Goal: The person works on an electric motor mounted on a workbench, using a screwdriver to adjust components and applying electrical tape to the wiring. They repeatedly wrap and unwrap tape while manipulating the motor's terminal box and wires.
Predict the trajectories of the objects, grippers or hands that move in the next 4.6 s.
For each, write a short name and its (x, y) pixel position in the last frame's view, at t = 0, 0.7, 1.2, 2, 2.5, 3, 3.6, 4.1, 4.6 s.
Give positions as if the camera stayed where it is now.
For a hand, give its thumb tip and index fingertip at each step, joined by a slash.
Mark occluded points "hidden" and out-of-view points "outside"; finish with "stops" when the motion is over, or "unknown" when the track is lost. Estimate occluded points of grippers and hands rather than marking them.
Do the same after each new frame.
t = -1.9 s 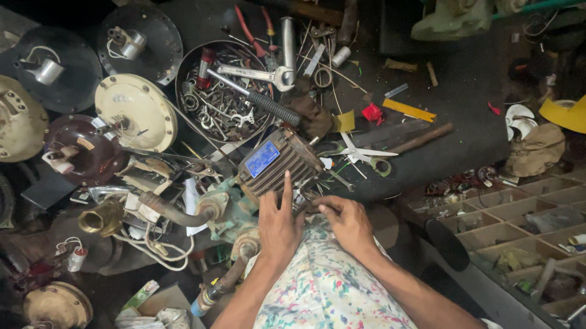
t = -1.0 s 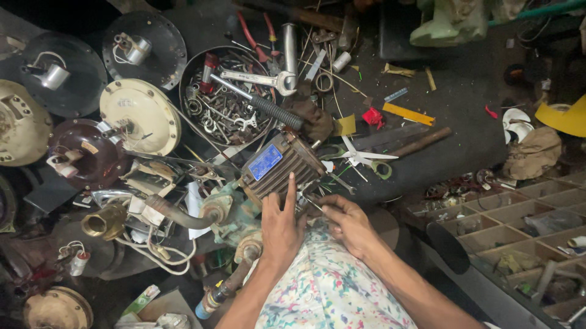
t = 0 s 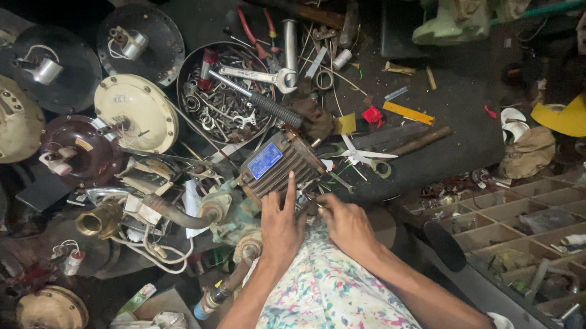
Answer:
left hand: (307, 211)/(289, 172) (303, 214)/(289, 172) (305, 212)/(291, 172) (305, 215)/(293, 170) (308, 211)/(293, 170) (306, 216)/(292, 170) (306, 212)/(285, 167) (303, 209)/(285, 160) (305, 204)/(288, 155)
right hand: (323, 211)/(323, 201) (322, 206)/(321, 198) (322, 213)/(321, 202) (323, 204)/(318, 200) (322, 209)/(322, 204) (320, 209)/(317, 200) (320, 208)/(317, 197) (334, 210)/(327, 195) (333, 217)/(328, 203)

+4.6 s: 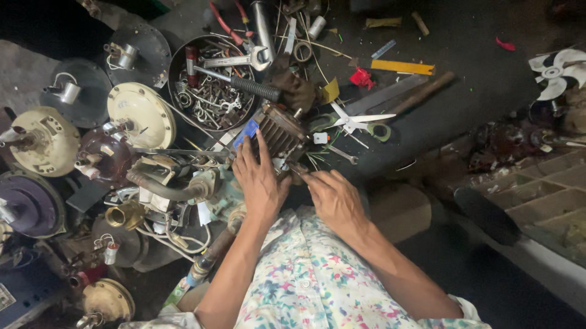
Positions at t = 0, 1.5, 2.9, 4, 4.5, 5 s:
small green-handled screwdriver: (302, 175) (299, 169) (299, 140) (279, 148) (271, 151) (267, 149)
left hand: (288, 181)/(256, 131) (289, 179)/(256, 130) (287, 179)/(265, 139) (288, 193)/(239, 154) (288, 190)/(228, 160) (283, 189)/(229, 155)
right hand: (311, 188)/(305, 174) (303, 170)/(298, 165) (290, 171)/(292, 159) (284, 180)/(278, 165) (278, 181)/(267, 164) (275, 179)/(268, 167)

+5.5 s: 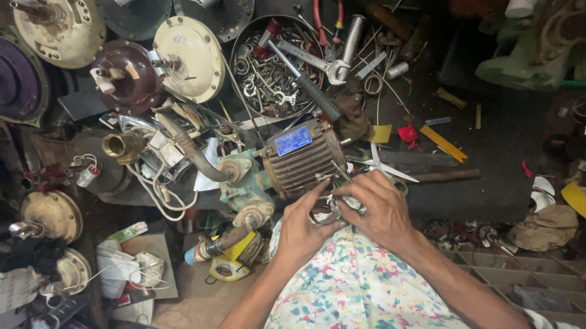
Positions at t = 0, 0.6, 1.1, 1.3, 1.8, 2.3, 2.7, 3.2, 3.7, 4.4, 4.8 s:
small green-handled screwdriver: (343, 174) (339, 166) (346, 170) (348, 167) (353, 171) (370, 152) (353, 162) (353, 162) (406, 149) (422, 145) (409, 143)
small brown terminal box cover: hidden hidden hidden hidden hidden hidden hidden hidden (388, 162) (405, 153) (400, 151)
left hand: (345, 225)/(328, 179) (331, 213)/(317, 163) (331, 209)/(315, 161) (333, 209)/(317, 161) (337, 206)/(321, 162) (332, 200)/(321, 167) (335, 204)/(328, 169) (333, 205)/(324, 164) (339, 207)/(335, 169) (369, 203)/(375, 167) (385, 190)/(399, 157)
right hand: (340, 204)/(340, 192) (335, 200)/(336, 188) (335, 197)/(336, 185) (337, 197)/(339, 186) (342, 200)/(343, 186) (356, 189)/(359, 176) (344, 190)/(346, 177) (343, 186)/(343, 176) (391, 157)/(392, 147) (409, 148)/(409, 141) (399, 150)/(394, 142)

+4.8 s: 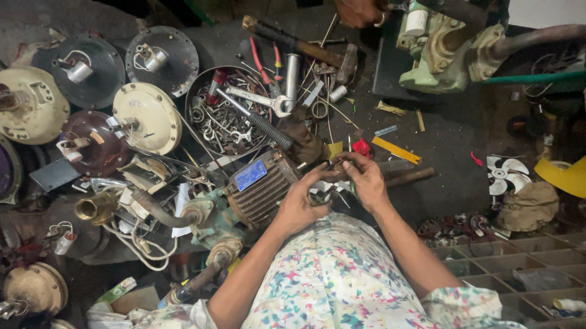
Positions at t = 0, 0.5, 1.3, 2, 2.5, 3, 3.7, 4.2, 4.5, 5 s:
small green-handled screwdriver: (351, 157) (345, 154) (347, 162) (348, 168) (350, 174) (349, 178) stops
small brown terminal box cover: (340, 167) (329, 169) (339, 180) (331, 188) (332, 181) (327, 179) (324, 178) (325, 178) (328, 180) (338, 175)
left hand: (329, 206)/(334, 174) (325, 214)/(334, 177) (328, 225)/(338, 187) (324, 226)/(333, 196) (324, 225)/(332, 196) (322, 222)/(327, 196) stops
right hand: (343, 165)/(338, 158) (335, 171)/(329, 160) (345, 179)/(337, 167) (344, 191)/(341, 180) (340, 182)/(334, 170) (336, 181)/(333, 169) (334, 178)/(335, 165) (333, 180)/(332, 166) stops

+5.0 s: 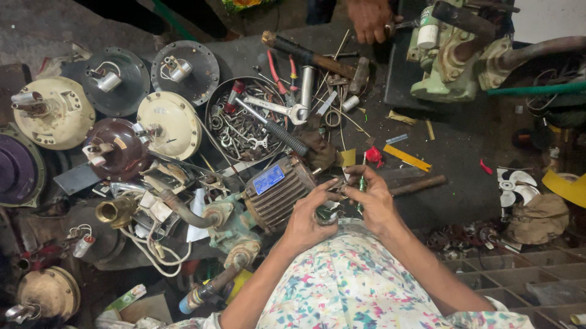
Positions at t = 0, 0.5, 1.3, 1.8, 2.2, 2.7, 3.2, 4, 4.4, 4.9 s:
small green-handled screwdriver: (363, 182) (368, 181) (379, 173) stops
small brown terminal box cover: (351, 181) (357, 181) (363, 174) (361, 179) hidden hidden hidden (358, 179) stops
left hand: (334, 224)/(339, 198) (333, 219)/(336, 197) (327, 211)/(326, 187) (313, 207)/(309, 187) (312, 214)/(301, 183) (312, 223)/(296, 183) (312, 223)/(299, 190) (310, 228)/(281, 177) (309, 227)/(276, 179) (311, 229)/(270, 182)
right hand: (344, 188)/(346, 171) (351, 189)/(351, 178) (352, 181)/(350, 166) (347, 181)/(342, 175) (321, 215)/(315, 194) (315, 213)/(315, 201) (321, 209)/(318, 196) (315, 218)/(309, 203) (314, 218)/(308, 206) (310, 216)/(305, 206)

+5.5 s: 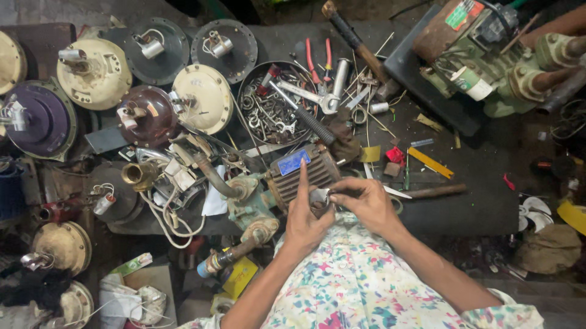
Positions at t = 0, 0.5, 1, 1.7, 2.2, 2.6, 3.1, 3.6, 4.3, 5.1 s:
small brown terminal box cover: (392, 169) (392, 169) (402, 173) (343, 198) (335, 200) (336, 199) (338, 198) (342, 195) (345, 201) (345, 201)
left hand: (332, 207)/(299, 162) (330, 212)/(301, 164) (329, 209)/(304, 164) (332, 204)/(306, 157) (330, 210)/(298, 160) (328, 206)/(301, 159) (332, 206)/(305, 157) stops
right hand: (333, 199)/(330, 191) (348, 197)/(340, 185) (390, 177)/(402, 167) (351, 202)/(345, 187) (338, 207)/(332, 192) (334, 207)/(330, 182) (339, 205)/(337, 188) (338, 199)/(336, 186) (407, 176)/(409, 170) (363, 184)/(358, 178)

